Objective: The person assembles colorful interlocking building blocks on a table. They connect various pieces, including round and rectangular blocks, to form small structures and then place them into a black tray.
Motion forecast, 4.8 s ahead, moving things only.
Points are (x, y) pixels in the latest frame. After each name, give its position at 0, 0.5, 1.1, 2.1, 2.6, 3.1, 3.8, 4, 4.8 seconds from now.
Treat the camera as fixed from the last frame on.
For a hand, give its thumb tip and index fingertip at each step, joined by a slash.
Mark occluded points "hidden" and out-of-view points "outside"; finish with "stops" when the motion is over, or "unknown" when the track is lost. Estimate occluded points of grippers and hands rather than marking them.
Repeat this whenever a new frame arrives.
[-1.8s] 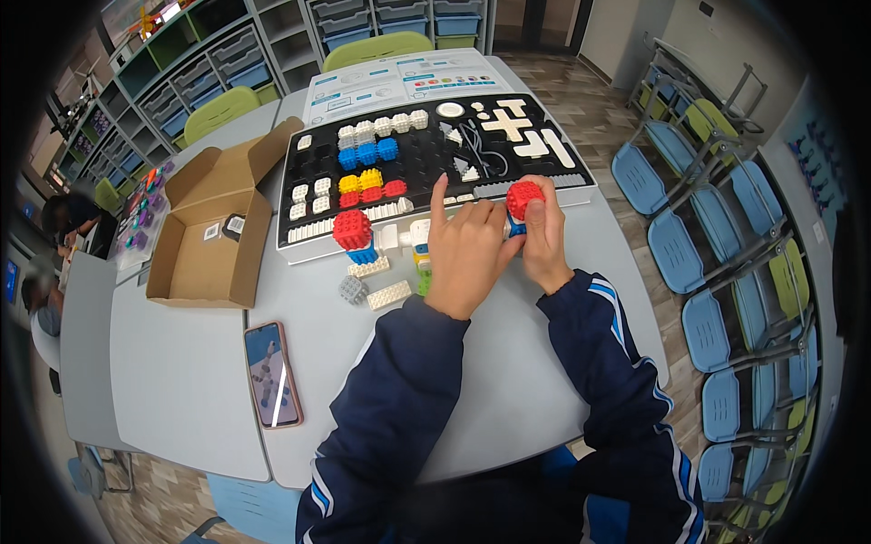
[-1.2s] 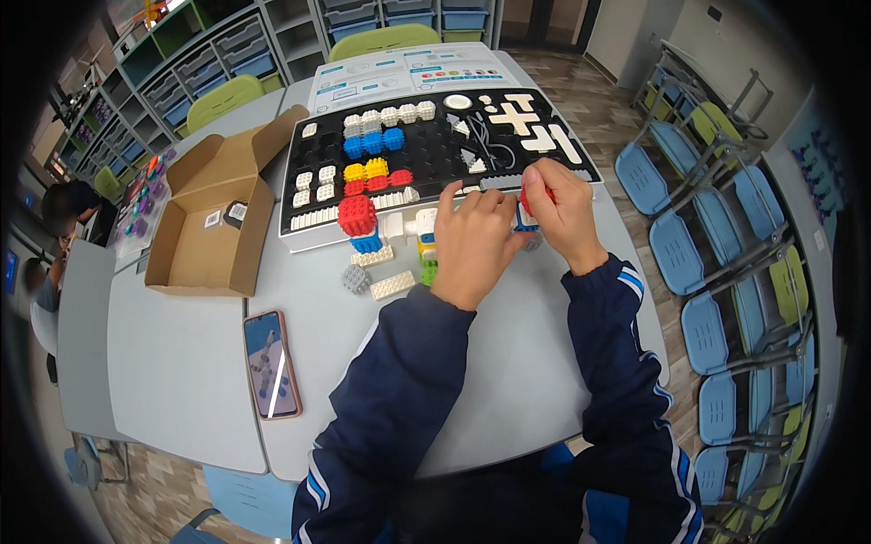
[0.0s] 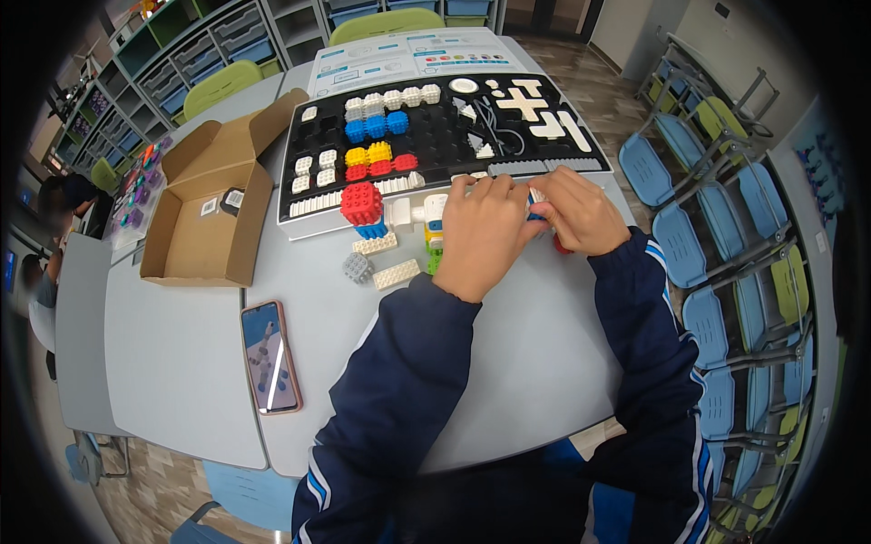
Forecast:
blue studded block: (535, 212) (535, 212) (535, 212) (535, 196) (533, 194) (538, 198) (546, 196) (557, 214) (521, 253)
left hand: (537, 224)/(524, 196) (532, 223)/(519, 195) (531, 229)/(519, 193) (509, 213)/(503, 185) (506, 211)/(501, 185) (512, 212)/(508, 185) (509, 210)/(504, 184) (507, 214)/(501, 185) (498, 214)/(502, 185)
right hand: (536, 212)/(536, 187) (534, 206)/(530, 184) (549, 275)/(548, 256) (527, 213)/(521, 180) (527, 213)/(516, 180) (524, 216)/(528, 181) (537, 214)/(539, 179) (544, 234)/(550, 193) (518, 203)/(511, 180)

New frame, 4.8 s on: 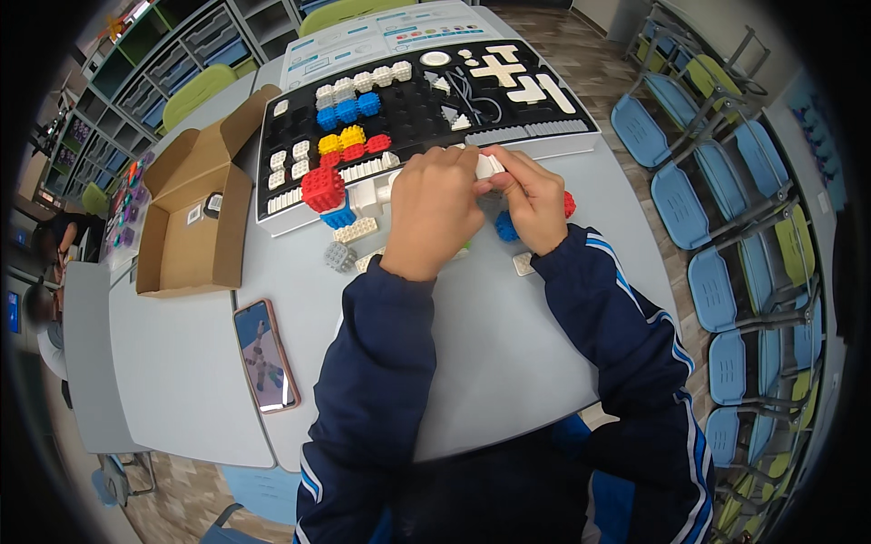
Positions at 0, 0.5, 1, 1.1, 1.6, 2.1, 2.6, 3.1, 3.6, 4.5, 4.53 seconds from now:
red studded block: (323, 189) (323, 189) (323, 189) (323, 189) (327, 184) (335, 151) (451, 302) stops
blue studded block: (338, 216) (338, 216) (340, 211) (347, 209) (355, 206) (363, 203) (375, 204) hidden hidden (365, 221) (366, 217)
left hand: (475, 187)/(476, 156) (481, 189)/(479, 142) (351, 219)/(310, 183) (347, 209)/(328, 172) (355, 201)/(340, 170) (369, 195)/(363, 173) (389, 211)/(359, 171) (378, 216)/(366, 182) (377, 211)/(363, 178) stops
right hand: (497, 173)/(486, 149) (507, 246)/(495, 221) (482, 263)/(465, 239) (429, 236)/(415, 199) (307, 188)/(329, 176) (307, 156)/(328, 154) (455, 323)/(432, 296) (353, 211)/(349, 202) (357, 206)/(355, 199) (348, 200)/(344, 191) (348, 198)/(343, 189)

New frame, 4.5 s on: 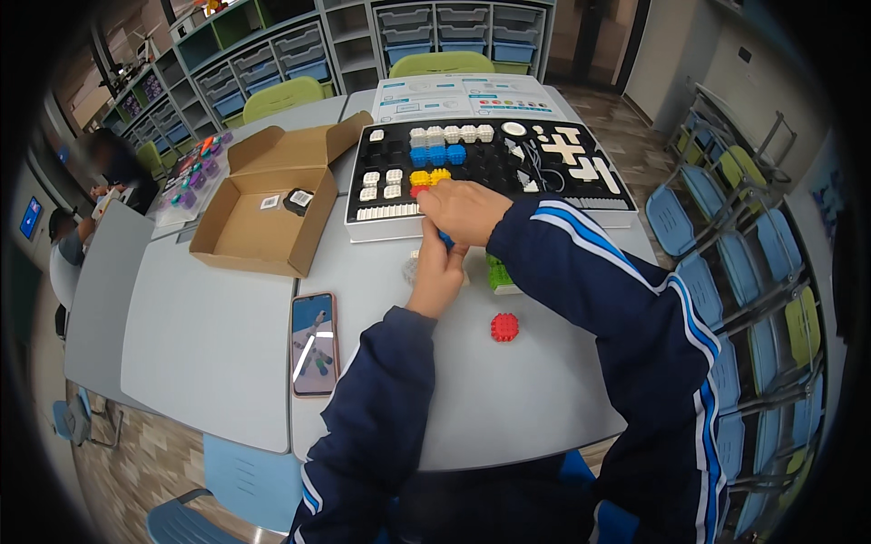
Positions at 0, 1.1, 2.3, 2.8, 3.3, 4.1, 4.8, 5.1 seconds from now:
blue studded block: (446, 239) (437, 213) (497, 448) (385, 455) (450, 308) hidden hidden (454, 308)
white joint module with blue cap: hidden (485, 204) (530, 450) (587, 426) (582, 292) stops
white joint module with blue cap: (539, 217) (539, 217) (539, 217) (539, 217) (539, 217) (526, 215) (589, 197) (600, 231)
left hand: (463, 236)/(449, 205) (450, 212)/(445, 193) (512, 466)/(513, 417) (436, 491)/(426, 445) (455, 335)/(455, 297) (526, 256)/(511, 235) (529, 265)/(511, 225) (518, 262)/(508, 205)
right hand: (438, 218)/(436, 210) (543, 260)/(552, 227) (518, 466)/(531, 443) (578, 438)/(584, 419) (577, 309)/(586, 277) (507, 239)/(523, 212) (562, 206)/(580, 199) (582, 232)/(596, 228)

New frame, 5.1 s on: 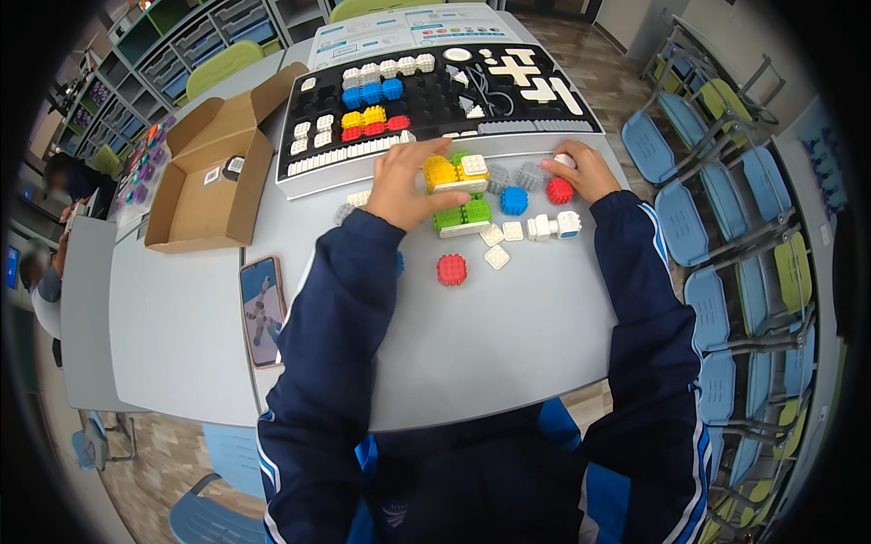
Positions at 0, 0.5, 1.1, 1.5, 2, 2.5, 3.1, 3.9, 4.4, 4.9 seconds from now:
white joint module with blue cap: (557, 226) (557, 226) (557, 226) (557, 226) (557, 226) (586, 243) (505, 337) (429, 298) (440, 351) (456, 334)
small white square plate: (474, 165) (468, 165) (498, 155) (517, 149) hidden hidden (534, 210) stops
small white square plate: hidden hidden hidden hidden hidden hidden (495, 341) (526, 243) stops
small white square plate: (531, 228) (531, 228) (531, 228) (531, 228) hidden hidden hidden hidden (428, 379) (440, 356)
left hand: (465, 203)/(448, 141) (468, 192)/(459, 157) (468, 193)/(460, 162) (465, 191)/(455, 154) (520, 225)/(524, 182) (558, 255)/(561, 223) (494, 359)/(492, 319) (452, 304)/(460, 277) (432, 388)/(422, 328) (315, 361)/(275, 323)
right hand: (542, 165)/(559, 159) (472, 173)/(475, 152) (479, 177)/(468, 159) (521, 159)/(512, 146) (555, 206)/(550, 185) (560, 255)/(564, 228) (488, 366)/(472, 346) (526, 255)/(521, 228) (473, 378)/(464, 345) (479, 364)/(474, 330)

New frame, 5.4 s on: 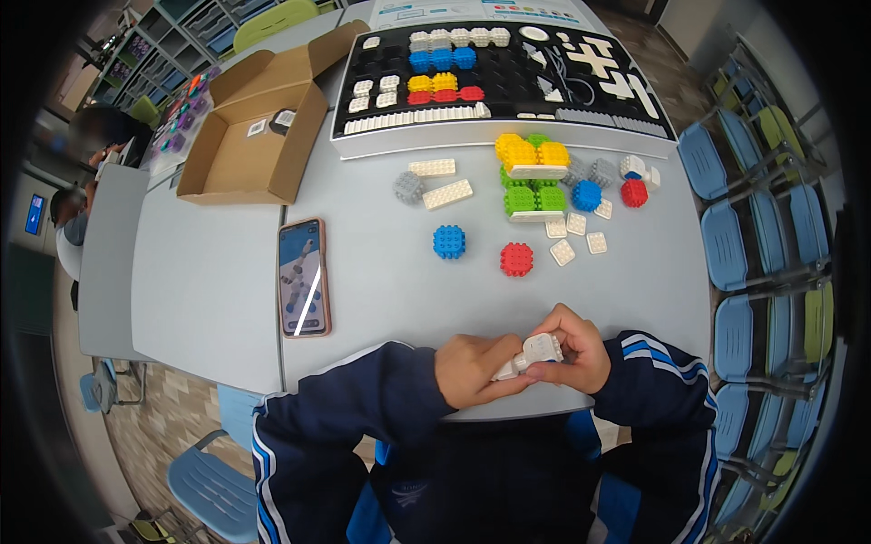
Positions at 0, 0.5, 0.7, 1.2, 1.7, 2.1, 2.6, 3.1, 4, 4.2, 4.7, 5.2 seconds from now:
white joint module with blue cap: (535, 354) (529, 373) (531, 367) (526, 374) (531, 385) (535, 361) (540, 370) (546, 350) (453, 214) (445, 200) (464, 196) (464, 196)
small white square plate: (501, 374) (495, 387) (495, 383) (510, 366) (510, 360) (510, 356) (513, 366) (483, 317) (414, 230) (409, 224) stops
left hand: (526, 381)/(518, 357) (521, 401)/(512, 381) (519, 399)/(515, 369) (511, 384)/(513, 354) (507, 373)/(515, 362) (510, 370)/(515, 350) (512, 383)/(516, 365) (479, 327)/(481, 310) (413, 248)/(412, 209) (413, 252)/(416, 207) (285, 336)/(279, 310) (302, 333)/(298, 312)
right hand: (528, 376)/(534, 342) (524, 396)/(533, 365) (526, 388)/(537, 360) (516, 387)/(515, 363) (514, 386)/(513, 371) (516, 382)/(516, 361) (518, 394)/(523, 369) (528, 375)/(535, 349) (467, 231)/(451, 200) (459, 221)/(443, 196) (569, 309)/(551, 298) (558, 305)/(543, 289)

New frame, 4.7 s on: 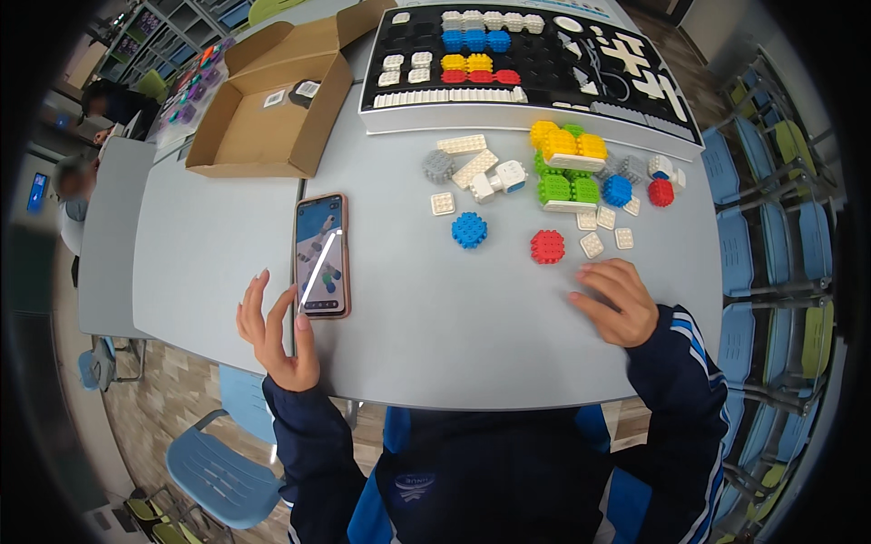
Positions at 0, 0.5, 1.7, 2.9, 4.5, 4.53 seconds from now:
red studded block: (547, 246) (547, 246) (547, 246) (496, 176) (504, 179) (504, 179)
green and yellow block assembly: (568, 167) (568, 167) (568, 167) (557, 166) (549, 350) (549, 350)
left hand: (302, 317)/(297, 290) (318, 313)/(315, 291) (426, 336)/(438, 309) (509, 200)/(515, 168) (539, 389)/(557, 294) (538, 389)/(556, 294)
right hand: (593, 301)/(578, 289) (582, 296)/(570, 280) (541, 280)/(527, 258) (552, 168)/(559, 130) (557, 325)/(566, 310) (560, 322)/(567, 309)

